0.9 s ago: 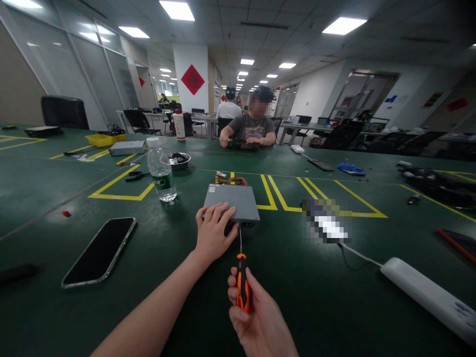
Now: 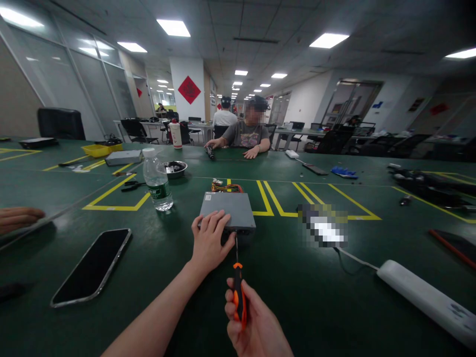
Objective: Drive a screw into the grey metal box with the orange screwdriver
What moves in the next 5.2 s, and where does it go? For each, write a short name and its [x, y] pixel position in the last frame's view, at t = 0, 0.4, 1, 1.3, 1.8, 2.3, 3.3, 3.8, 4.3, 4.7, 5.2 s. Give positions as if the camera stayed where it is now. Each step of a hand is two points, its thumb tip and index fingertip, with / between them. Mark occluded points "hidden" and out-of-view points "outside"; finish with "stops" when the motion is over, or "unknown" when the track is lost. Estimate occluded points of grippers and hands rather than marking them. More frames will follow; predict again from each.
right hand: [241, 278]/[231, 281] [238, 281]/[237, 290] [243, 277]/[234, 282] [241, 279]/[235, 284] [241, 279]/[235, 282] [240, 276]/[234, 280] [239, 277]/[230, 286] [238, 277]/[225, 285] [236, 282]/[229, 289] [242, 282]/[233, 286] [243, 276]/[232, 281]

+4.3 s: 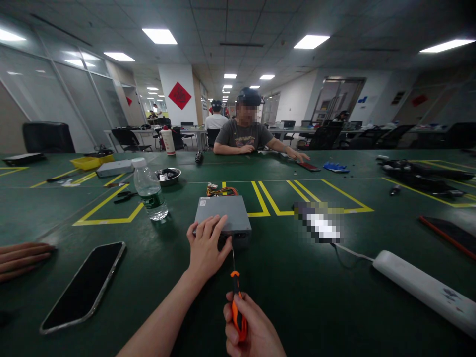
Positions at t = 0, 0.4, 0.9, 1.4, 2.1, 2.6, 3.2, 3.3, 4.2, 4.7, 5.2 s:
right hand: [233, 289]/[227, 296] [239, 288]/[231, 293] [240, 281]/[229, 287] [242, 283]/[232, 286] [239, 285]/[227, 288] [241, 286]/[228, 288] [239, 284]/[230, 291] [239, 284]/[228, 289] [237, 278]/[232, 288] [239, 283]/[231, 286] [239, 277]/[233, 285]

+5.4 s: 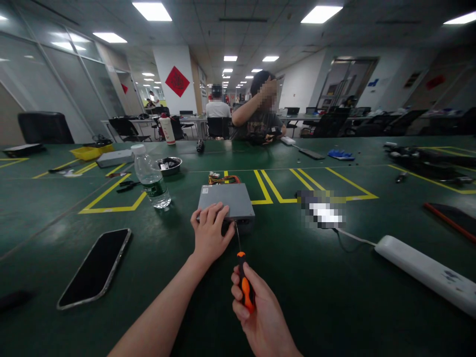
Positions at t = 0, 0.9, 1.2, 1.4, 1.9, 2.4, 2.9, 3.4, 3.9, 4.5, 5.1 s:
orange and black screwdriver: [243, 269] [272, 264] [272, 264] [271, 263] [266, 263] [265, 263] [264, 263] [264, 266] [256, 266] stops
right hand: [242, 259]/[235, 266] [271, 280]/[269, 254] [272, 279]/[269, 254] [272, 278]/[269, 252] [269, 286]/[261, 262] [274, 293]/[252, 284] [268, 310]/[264, 294] [267, 310]/[261, 291] [261, 318]/[257, 287] [262, 315]/[259, 287] [259, 316]/[248, 287]

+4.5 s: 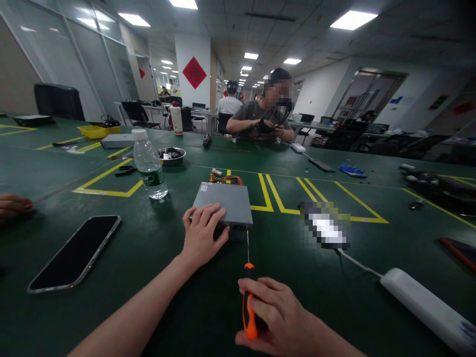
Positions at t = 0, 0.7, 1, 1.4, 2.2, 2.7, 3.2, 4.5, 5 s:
right hand: [244, 346]/[245, 309] [240, 345]/[232, 306] [237, 346]/[240, 308] [235, 341]/[241, 310] [240, 339]/[234, 308] [243, 338]/[239, 311] [239, 336]/[242, 314] [244, 338]/[239, 309] [242, 336]/[239, 310]

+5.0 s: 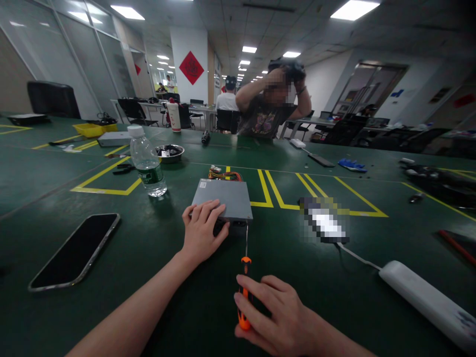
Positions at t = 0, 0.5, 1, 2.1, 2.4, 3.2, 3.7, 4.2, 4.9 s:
orange and black screwdriver: [245, 276] [246, 276] [238, 278] [230, 276] stops
right hand: [243, 329]/[240, 304] [242, 327]/[241, 303] [239, 331]/[237, 308] [227, 330]/[230, 308] [225, 333]/[218, 304] [225, 338]/[221, 297] [226, 340]/[219, 301] [229, 338]/[221, 306] [224, 334]/[228, 311]

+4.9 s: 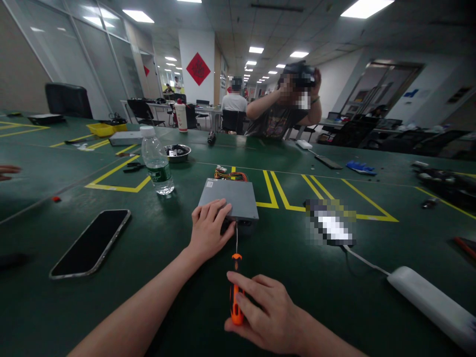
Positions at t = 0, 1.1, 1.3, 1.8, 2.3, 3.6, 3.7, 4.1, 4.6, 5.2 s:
right hand: [231, 327]/[234, 306] [230, 331]/[234, 306] [227, 327]/[221, 299] [227, 326]/[222, 299] [226, 322]/[222, 300] [227, 329]/[224, 302] [228, 326]/[220, 301] [227, 329]/[220, 302] [227, 328]/[221, 302] [231, 325]/[229, 307]

